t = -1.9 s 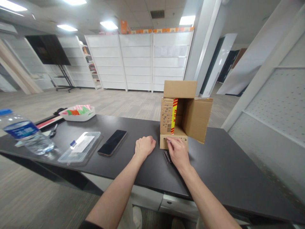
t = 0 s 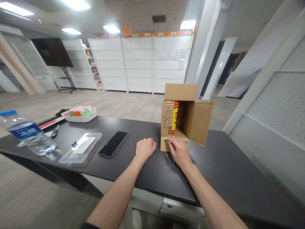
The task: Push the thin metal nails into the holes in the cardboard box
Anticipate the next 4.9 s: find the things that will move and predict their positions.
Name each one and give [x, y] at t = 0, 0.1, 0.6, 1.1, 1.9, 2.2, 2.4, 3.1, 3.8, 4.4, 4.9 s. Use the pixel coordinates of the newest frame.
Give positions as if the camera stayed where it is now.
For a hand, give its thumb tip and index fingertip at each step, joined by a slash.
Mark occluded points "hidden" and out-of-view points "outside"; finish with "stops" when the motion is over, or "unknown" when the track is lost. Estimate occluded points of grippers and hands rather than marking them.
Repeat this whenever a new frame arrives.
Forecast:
right hand: [169, 143]/[166, 141] [169, 142]/[167, 141] [171, 142]/[168, 140] [172, 141]/[169, 140] [172, 143]/[169, 140] [172, 143]/[169, 142] [171, 143]/[169, 142] [173, 143]/[170, 142] [164, 159]/[164, 157] [162, 161]/[163, 158] [168, 158]/[162, 158]

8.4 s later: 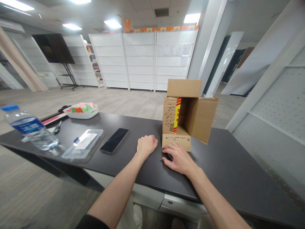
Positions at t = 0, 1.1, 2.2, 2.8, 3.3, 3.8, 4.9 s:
thin metal nail: [163, 158] [164, 152] [169, 145] [173, 139] [175, 137] stops
right hand: [164, 158]/[163, 154] [162, 153]/[163, 154] [168, 146]/[166, 148] [174, 141]/[171, 140] [176, 139]/[173, 138] stops

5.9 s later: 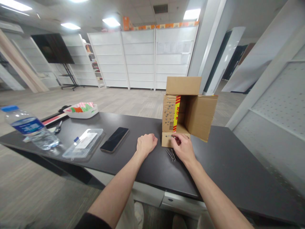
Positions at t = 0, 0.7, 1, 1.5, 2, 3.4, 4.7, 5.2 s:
right hand: [173, 138]/[172, 136] [176, 137]/[174, 137] [175, 139]/[173, 140] [169, 152]/[167, 152] [169, 152]/[166, 152] [169, 153]/[166, 154] [159, 161]/[159, 155] [165, 158]/[160, 156]

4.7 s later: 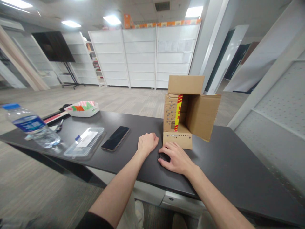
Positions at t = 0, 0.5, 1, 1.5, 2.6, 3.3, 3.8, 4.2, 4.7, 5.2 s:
thin metal nail: [160, 156] [161, 155] [162, 156] [161, 155] [181, 135] [180, 134] [178, 134] stops
right hand: [160, 160]/[160, 154] [166, 157]/[162, 155] [166, 155]/[163, 157] [165, 155]/[163, 157] [183, 135]/[181, 134] [181, 135]/[179, 135] [180, 135]/[178, 134] [180, 136]/[178, 135] [180, 136]/[177, 136] [180, 135]/[180, 137]

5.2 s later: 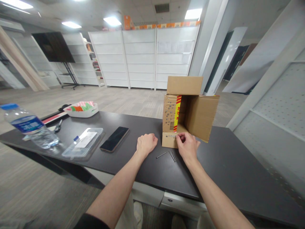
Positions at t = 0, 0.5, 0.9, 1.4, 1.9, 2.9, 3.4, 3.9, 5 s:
thin metal nail: [162, 155] [162, 155] [162, 155] [158, 158] [161, 151] [166, 144] [182, 134] [183, 133] [180, 134]
right hand: [179, 136]/[179, 137] [180, 135]/[180, 138] [172, 142]/[173, 144] [158, 161]/[159, 158] [163, 152]/[161, 152] [167, 144]/[167, 147] [184, 135]/[185, 136] [187, 135]/[185, 131] [184, 135]/[181, 132]

